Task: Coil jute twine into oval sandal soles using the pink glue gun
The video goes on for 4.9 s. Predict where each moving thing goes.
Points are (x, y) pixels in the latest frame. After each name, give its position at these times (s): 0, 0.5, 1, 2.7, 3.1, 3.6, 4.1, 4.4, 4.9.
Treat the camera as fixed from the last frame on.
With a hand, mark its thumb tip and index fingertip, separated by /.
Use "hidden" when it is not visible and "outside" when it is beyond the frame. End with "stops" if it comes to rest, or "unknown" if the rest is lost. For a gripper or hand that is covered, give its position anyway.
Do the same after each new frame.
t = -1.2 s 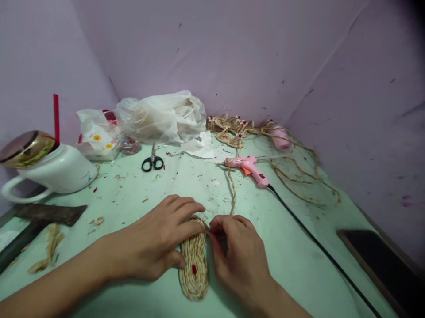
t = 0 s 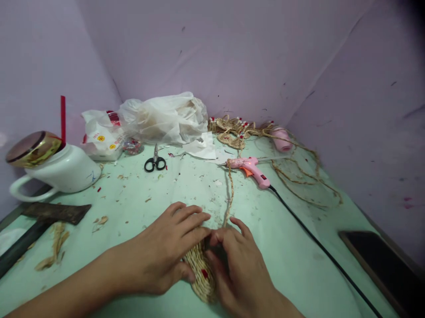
coiled jute sandal sole: (200, 267) (199, 268) (200, 267) (201, 262) (201, 258) (196, 255) (199, 256) stops
loose jute twine strand: (230, 198) (230, 201) (233, 196) (268, 216) (246, 201) (255, 219) (256, 225) (260, 228) (261, 229)
left hand: (196, 270)/(211, 236) (187, 281)/(211, 229) (185, 280)/(212, 234) (188, 267)/(199, 232) (192, 270)/(194, 238) (190, 266)/(195, 242) (196, 276)/(198, 238) (201, 279)/(198, 239) (176, 257)/(185, 208)
right hand: (216, 252)/(209, 250) (231, 239)/(223, 229) (251, 185)/(245, 182) (286, 237)/(286, 225) (208, 232)/(204, 232) (213, 239)/(208, 244) (216, 252)/(202, 249) (206, 290)/(202, 244) (214, 281)/(200, 244)

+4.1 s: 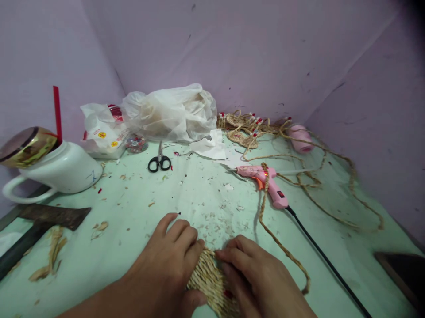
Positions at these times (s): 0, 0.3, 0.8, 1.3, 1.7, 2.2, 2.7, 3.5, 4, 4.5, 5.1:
coiled jute sandal sole: (211, 279) (213, 283) (211, 278) (211, 283) (209, 281) (217, 307) stops
loose jute twine strand: (282, 248) (286, 251) (290, 254) stops
left hand: (206, 298)/(207, 252) (211, 303)/(207, 252) (183, 280)/(192, 217) (193, 246)/(187, 261) (197, 241)/(196, 221) (197, 264)/(204, 217) (178, 267)/(208, 235) (194, 274)/(228, 257) (207, 258)/(215, 232) (201, 248)/(198, 229) (195, 252)/(200, 263)
right hand: (228, 271)/(212, 265) (216, 313)/(211, 258) (226, 305)/(210, 259) (223, 309)/(210, 266) outside/(212, 259) (215, 255)/(207, 256) (259, 247)/(254, 266) (228, 254)/(227, 271) (208, 266)/(197, 269) (239, 264)/(230, 277) (211, 278)/(190, 252)

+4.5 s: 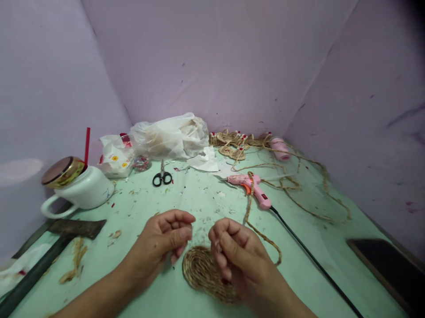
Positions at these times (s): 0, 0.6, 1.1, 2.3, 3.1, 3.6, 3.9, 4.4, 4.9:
coiled jute sandal sole: (208, 275) (208, 275) (208, 275) (208, 275) (208, 275) (209, 277) (210, 274) (203, 250) (172, 201)
loose jute twine strand: (264, 237) (264, 237) (264, 237) (264, 237) (264, 237) (264, 237) (264, 237) (246, 212) (204, 175)
left hand: (196, 233)/(195, 225) (193, 241)/(197, 248) (171, 210)/(161, 231) (168, 200)/(148, 219) (193, 248)/(198, 232) (195, 285)/(209, 256) (193, 272)/(200, 251) (193, 250)/(195, 248) (172, 210)/(167, 203)
right hand: (218, 234)/(216, 250) (203, 252)/(189, 238) (216, 262)/(200, 221) (227, 244)/(218, 209) (272, 249)/(266, 237) unknown

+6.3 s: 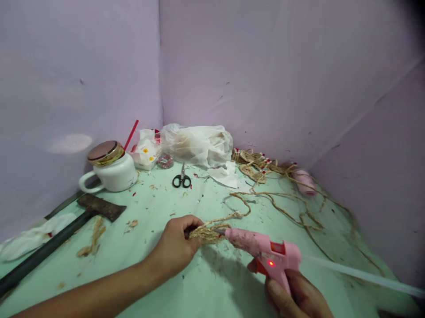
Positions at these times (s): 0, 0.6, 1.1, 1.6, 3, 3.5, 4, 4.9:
coiled jute sandal sole: (208, 233) (209, 238) (209, 237) (209, 237) (211, 236) (213, 236) (215, 234) (214, 254)
pink glue gun: (283, 245) (258, 254) (259, 255) (263, 254) (275, 252) (282, 252) (284, 250) (304, 249)
loose jute twine strand: (242, 210) (243, 215) (244, 215) (244, 215) (246, 215) (248, 216) (251, 215) (251, 221)
left hand: (202, 241)/(205, 235) (205, 244)/(206, 241) (205, 244)/(207, 241) (203, 244)/(207, 240) (207, 241)/(205, 239) (206, 241)/(205, 239) (206, 241)/(205, 239) (208, 256)/(206, 250)

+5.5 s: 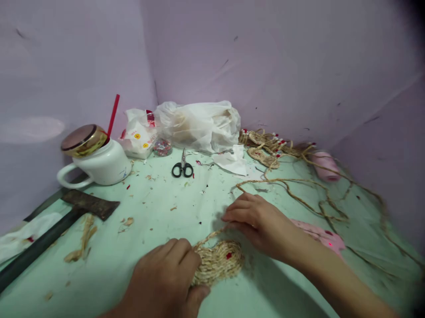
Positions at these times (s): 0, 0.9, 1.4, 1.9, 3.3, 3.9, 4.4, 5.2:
coiled jute sandal sole: (216, 262) (222, 271) (222, 267) (223, 266) (224, 267) (227, 267) stops
loose jute twine strand: (218, 232) (264, 201) (265, 206) (265, 210) (269, 224) (271, 216) (272, 218) (272, 226)
left hand: (192, 282)/(196, 274) (195, 288)/(207, 253) (196, 286)/(206, 264) (197, 283)/(210, 263) (200, 285)/(218, 261) (205, 285)/(217, 263) (207, 283)/(219, 265) (213, 286)/(223, 266)
right hand: (230, 221)/(222, 226) (244, 237)/(230, 252) (256, 246)/(236, 253) (253, 251)/(231, 251) (241, 277)/(229, 244) (252, 268)/(240, 233) (267, 260)/(245, 257) (251, 282)/(246, 237)

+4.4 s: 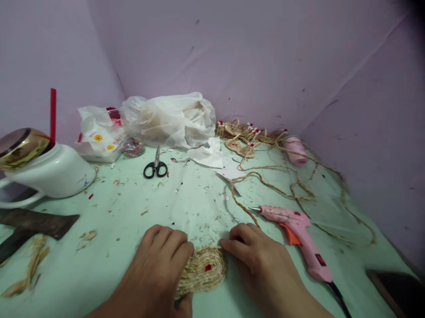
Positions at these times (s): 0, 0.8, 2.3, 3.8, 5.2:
coiled jute sandal sole: (200, 270) (200, 268) (207, 258) (207, 258) (201, 264)
loose jute twine strand: (244, 208) (242, 218) (243, 210) (244, 210) (239, 209)
left hand: (178, 288)/(192, 266) (182, 291)/(195, 267) (198, 273)/(199, 260) (196, 272)/(199, 259) (197, 276)/(201, 264)
right hand: (241, 251)/(220, 252) (224, 276)/(219, 232) (217, 265)/(223, 223) (217, 266)/(219, 227) (216, 271)/(204, 218)

